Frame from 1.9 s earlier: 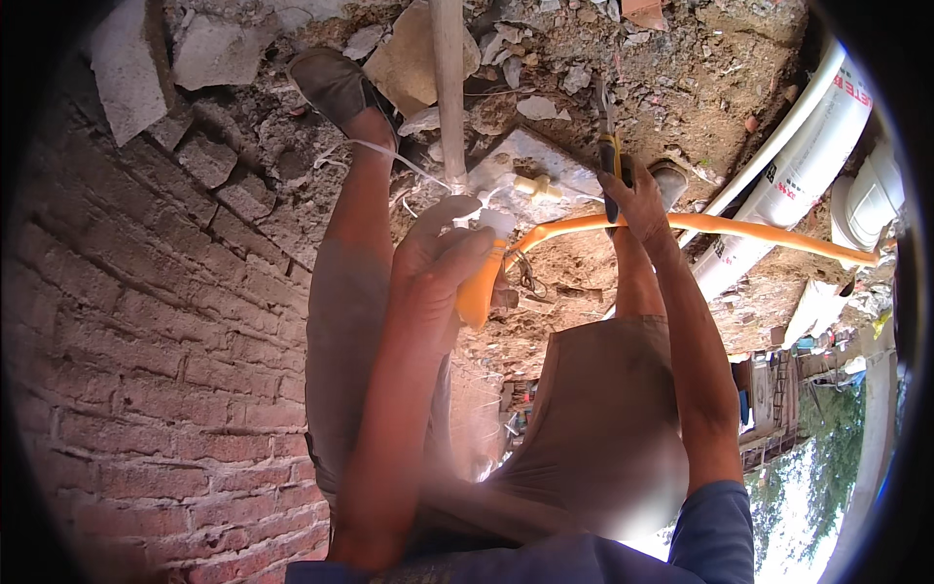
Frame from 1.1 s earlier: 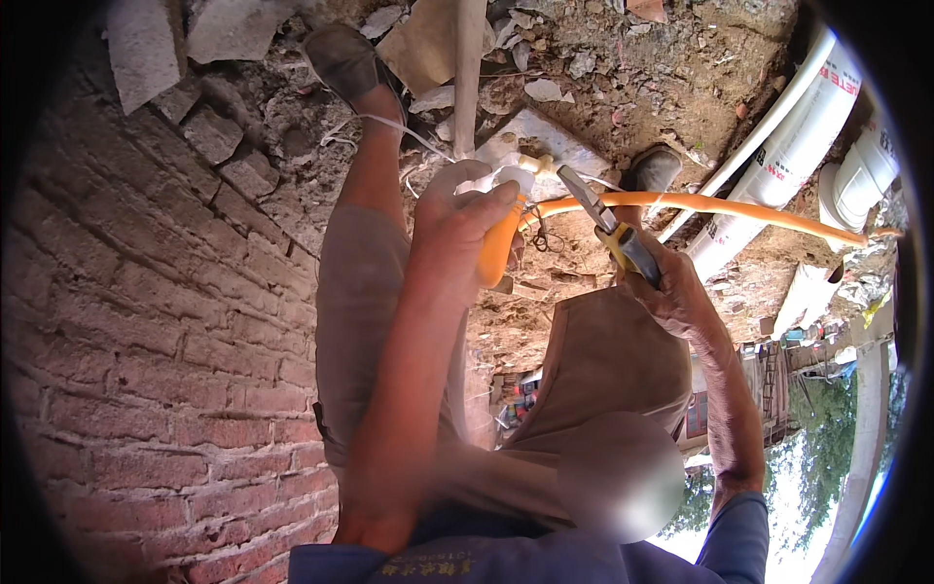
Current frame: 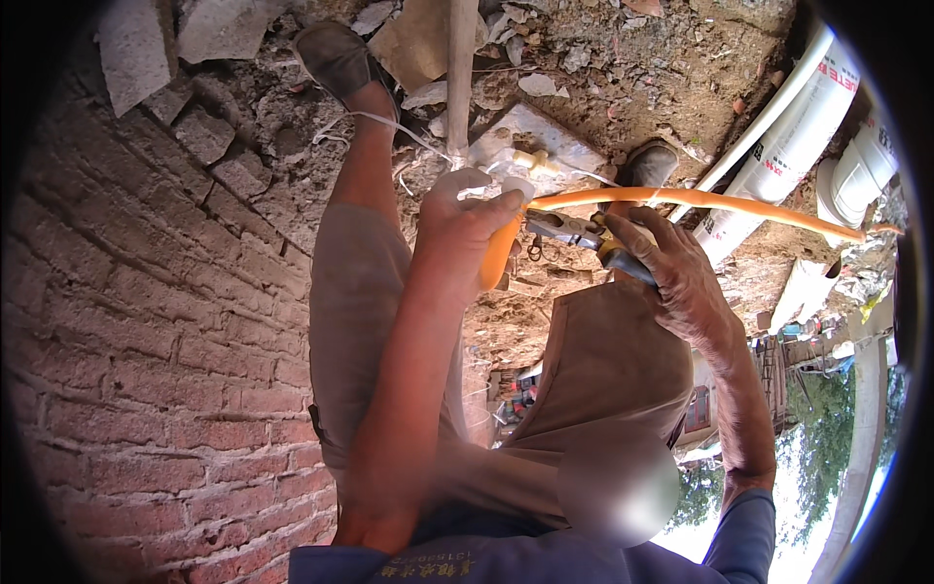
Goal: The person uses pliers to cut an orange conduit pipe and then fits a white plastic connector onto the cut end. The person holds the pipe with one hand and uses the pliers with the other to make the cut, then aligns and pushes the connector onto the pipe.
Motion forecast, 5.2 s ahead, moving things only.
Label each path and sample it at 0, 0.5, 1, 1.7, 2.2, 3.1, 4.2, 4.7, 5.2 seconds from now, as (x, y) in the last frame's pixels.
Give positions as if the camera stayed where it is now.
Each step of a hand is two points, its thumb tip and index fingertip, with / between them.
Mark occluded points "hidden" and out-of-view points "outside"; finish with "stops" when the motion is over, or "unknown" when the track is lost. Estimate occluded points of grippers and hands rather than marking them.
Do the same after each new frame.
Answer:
pliers with yellow and black handles: (595, 241) (600, 255) (599, 261) (602, 265) (605, 283) (599, 337) (571, 373) (568, 362) (620, 183)
orange flexible pipe: (664, 194) (666, 194) (662, 194) (659, 193) (663, 197) (666, 197) (682, 202) (687, 203) (671, 198)
white plastic connector: (517, 190) (519, 193) (525, 199) (528, 203) (532, 218) (547, 241) (565, 243) (560, 222) (518, 187)
tangled metal tie wire: (534, 241) (532, 245) (533, 253) (534, 261) (534, 271) (541, 278) (552, 266) (553, 262) (538, 204)
left hand: (512, 193)/(493, 182) (514, 194)/(500, 186) (518, 202)/(507, 190) (532, 213)/(524, 204) (547, 225)/(533, 235) (552, 253)/(547, 248) (563, 235)/(559, 227) (551, 217)/(552, 216) (497, 182)/(501, 163)
right hand: (635, 268)/(611, 220) (636, 293)/(608, 226) (637, 295)/(608, 237) (642, 304)/(608, 251) (640, 326)/(610, 276) (626, 388)/(588, 353) (589, 424)/(521, 383) (570, 444)/(510, 400) (617, 233)/(627, 216)

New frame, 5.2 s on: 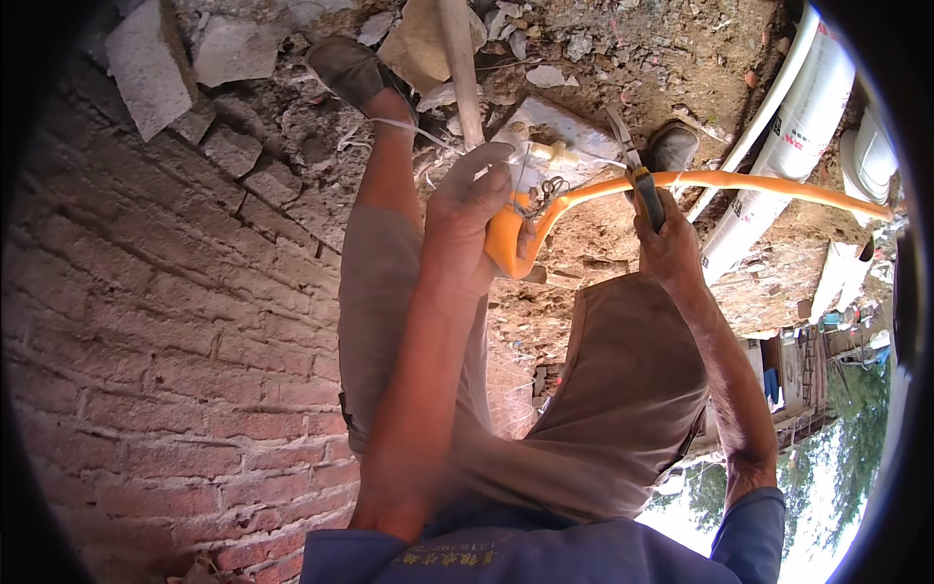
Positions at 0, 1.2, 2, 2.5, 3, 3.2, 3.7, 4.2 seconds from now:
pliers with yellow and black handles: (636, 168) (630, 94) stops
orange flexible pipe: (679, 178) (678, 182) (688, 178) (706, 166) (698, 164) (687, 169) (688, 172) (681, 171)
white plastic connector: (524, 178) (528, 173) (517, 169) (510, 169) (497, 168) (493, 168) (508, 168) (517, 173)
tangled metal tie wire: (544, 194) (558, 179) (537, 160) (534, 167) (530, 172) (527, 168) (544, 189) (552, 194)
left hand: (501, 175)/(507, 156) (513, 167)/(538, 188) (492, 167)/(522, 168) (488, 170)/(517, 168) (489, 172)/(514, 160) (496, 172)/(511, 161) (518, 170)/(512, 151) (528, 174)/(527, 159)
right hand: (638, 220)/(648, 202) (546, 203)/(560, 193) (534, 192)/(532, 164) (634, 130)/(644, 89) (638, 115)/(645, 89) (594, 124)/(577, 155) (557, 197)/(558, 195) (565, 218)/(567, 178)

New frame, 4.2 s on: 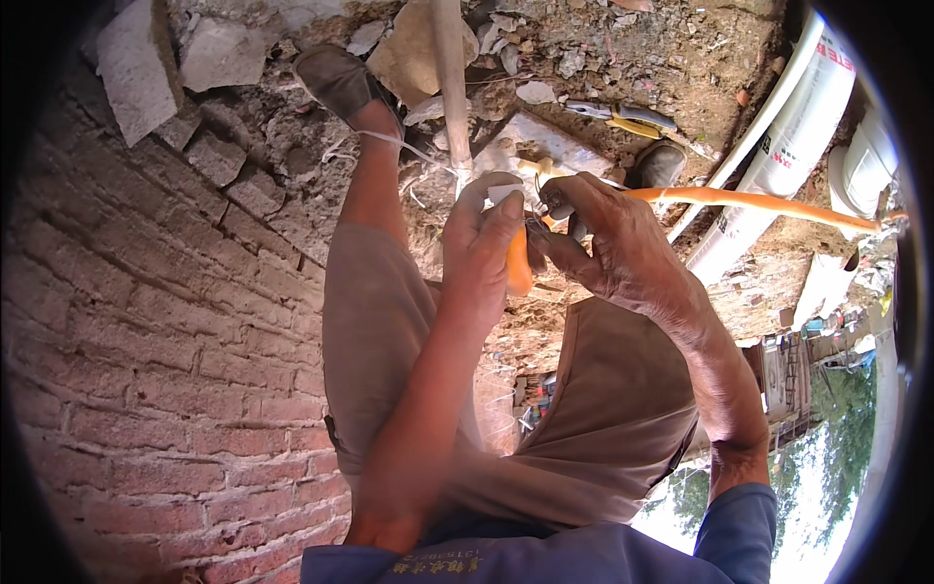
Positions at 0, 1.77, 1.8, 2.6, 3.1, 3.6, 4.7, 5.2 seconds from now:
pliers with yellow and black handles: (620, 115) (620, 115) (620, 115) (620, 115) (595, 126) (590, 134) (641, 137) (583, 380)
orange flexible pipe: (671, 194) (671, 193) (672, 194) (640, 190) (629, 186) (623, 189) (654, 199) (722, 227)
white plastic connector: (505, 194) (517, 203) (518, 203) (506, 196) (500, 189) (496, 192) (513, 191) (527, 230)
tangled metal tie wire: (540, 216) (551, 237) (552, 237) (528, 222) (517, 215) (516, 224) (523, 233) (512, 288)
left hand: (517, 196)/(515, 180) (521, 199)/(524, 189) (521, 200)/(524, 190) (496, 189)/(502, 189) (480, 185)/(498, 202) (476, 187)/(501, 200) (495, 188)/(505, 195) (512, 253)/(519, 218)
right hand: (552, 241)/(556, 200) (557, 277)/(559, 258) (553, 283)/(554, 261) (637, 146)/(641, 102) (612, 149)/(607, 120) (587, 159)/(597, 128) (633, 165)/(631, 133) (570, 406)/(557, 376)

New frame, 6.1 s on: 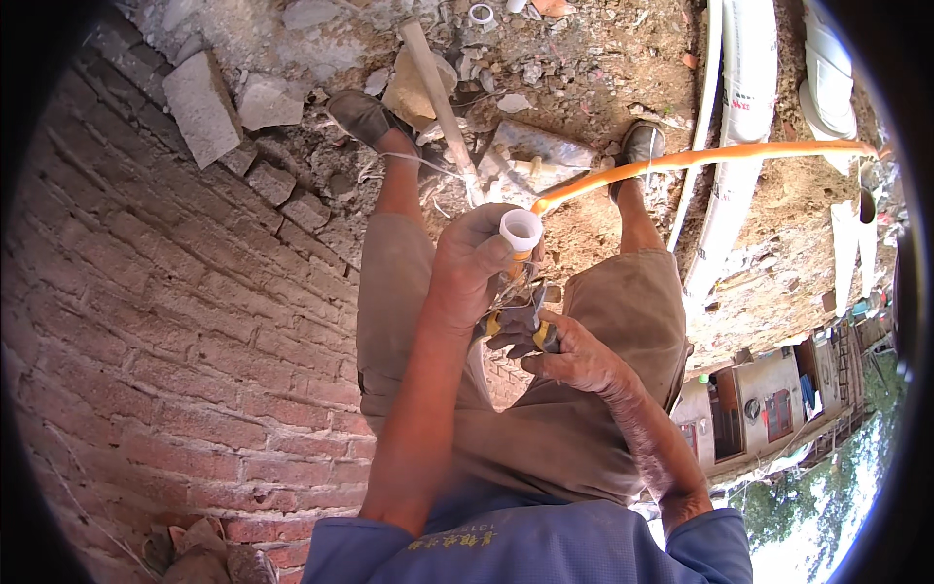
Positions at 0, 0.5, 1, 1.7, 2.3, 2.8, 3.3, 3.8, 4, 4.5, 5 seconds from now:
pliers with yellow and black handles: (518, 324) (574, 281) (573, 93) stops
orange flexible pipe: (671, 161) (675, 158) (680, 157) (665, 154) (654, 154) (649, 153) (647, 150) (644, 146) (643, 146) (652, 138) (699, 127)
white plastic connector: (521, 229) (512, 177) (542, 191) (551, 219) (541, 204) (542, 196) (532, 190) (532, 179) (535, 181) (545, 184) hidden
tangled metal tie wire: (518, 277) (528, 219) (547, 237) (550, 253) (547, 233) (550, 224) (542, 213) (546, 208) (550, 202) (561, 190) (553, 185)
left hand: (504, 243)/(530, 217) (501, 185)/(515, 172) (542, 200)/(535, 188) (548, 219)/(552, 222) (529, 196)/(537, 209) (525, 183)/(540, 202) (515, 181)/(530, 194) (514, 168)/(531, 187) (517, 166)/(536, 187) (528, 168)/(545, 189) (530, 177)/(537, 202)
right hand: (524, 362)/(502, 319) (561, 313)/(541, 286) (557, 234)/(533, 249) (553, 270)/(560, 255) (543, 240)/(552, 214) (565, 227)/(561, 210) (561, 222)/(550, 194) (564, 185)/(551, 200) (563, 170)/(559, 192) (547, 178)/(564, 171) (519, 189)/(542, 169)

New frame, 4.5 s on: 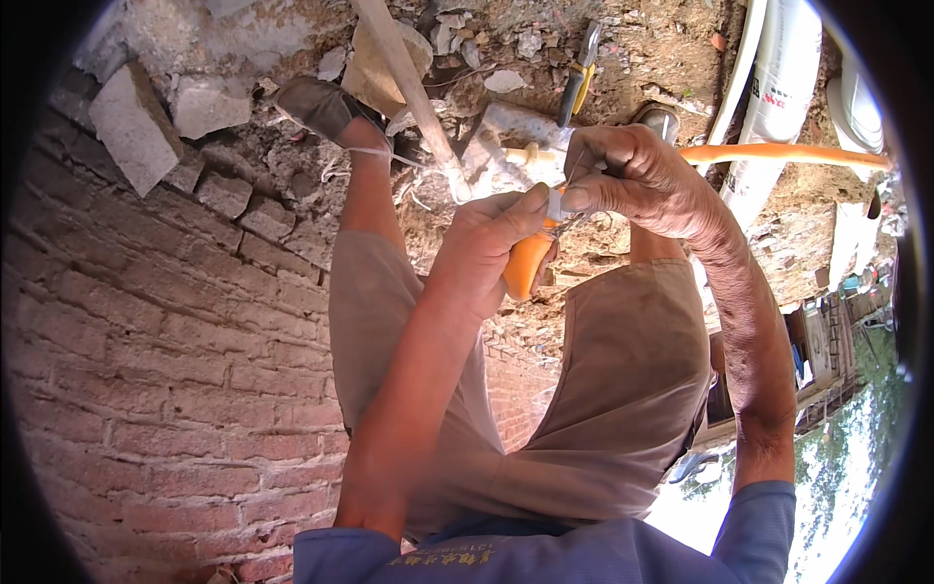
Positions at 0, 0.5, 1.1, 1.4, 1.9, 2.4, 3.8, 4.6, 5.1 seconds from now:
orange flexible pipe: (700, 153) (763, 151) (732, 151) (692, 151) (696, 147) (693, 150) (688, 149) (696, 152) (701, 150)
white plastic connector: (556, 203) hidden hidden hidden hidden (520, 171) (534, 182) (549, 197) (562, 204)
tangled metal tie wire: (579, 219) (572, 216) hidden hidden hidden (545, 218) (543, 226) (566, 279) (572, 288)
left hand: (535, 185)/(554, 206) (537, 199)/(543, 223) (547, 219)/(543, 192) (526, 200)/(524, 191) (515, 183)/(525, 204) (527, 179)/(517, 179) (533, 185)/(531, 191) (543, 200)/(544, 201) (557, 223)/(555, 198)
right hand: (563, 205)/(582, 189) (526, 224)/(555, 190) (515, 233)/(517, 193) (499, 234)/(497, 206) (554, 206)/(540, 185) (591, 201)/(532, 262) (555, 246)/(548, 222) (568, 247)/(550, 274) (584, 265)/(578, 293)

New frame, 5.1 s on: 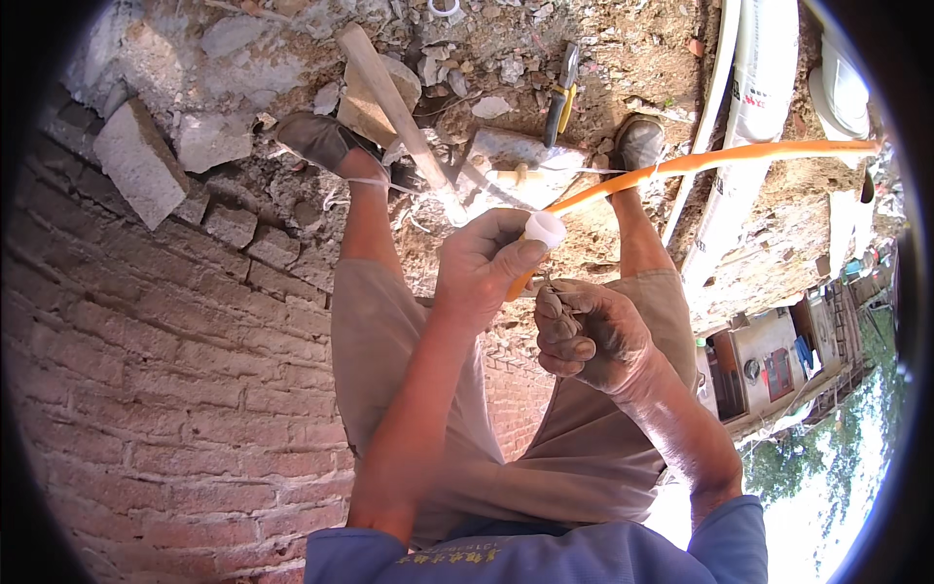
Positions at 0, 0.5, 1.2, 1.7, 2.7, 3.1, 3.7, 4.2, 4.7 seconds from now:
orange flexible pipe: (674, 166) (713, 156) (741, 153) (767, 148) (712, 137) (728, 131) (698, 143) (697, 150) (701, 142)
white plastic connector: (544, 229) (557, 226) (546, 215) (538, 207) (531, 204) (519, 206) (540, 239) (556, 246) (547, 238)
curved piece of thin wire: hidden hidden hidden hidden hidden hidden (505, 208) (507, 226) (526, 206)
left hand: (540, 249)/(539, 223) (545, 265)/(541, 224) (534, 241)/(494, 191) (532, 237)/(517, 205) (521, 233)/(508, 205) (511, 231)/(488, 187) (530, 256)/(537, 223) (540, 253)/(545, 238) (529, 258)/(530, 210)
right hand: (567, 285)/(562, 312) (573, 275)/(559, 283) (553, 193)/(539, 202) (652, 35)/(654, 46) outside outside (559, 200)/(541, 171) (537, 214)/(511, 195) (544, 186)/(533, 182)

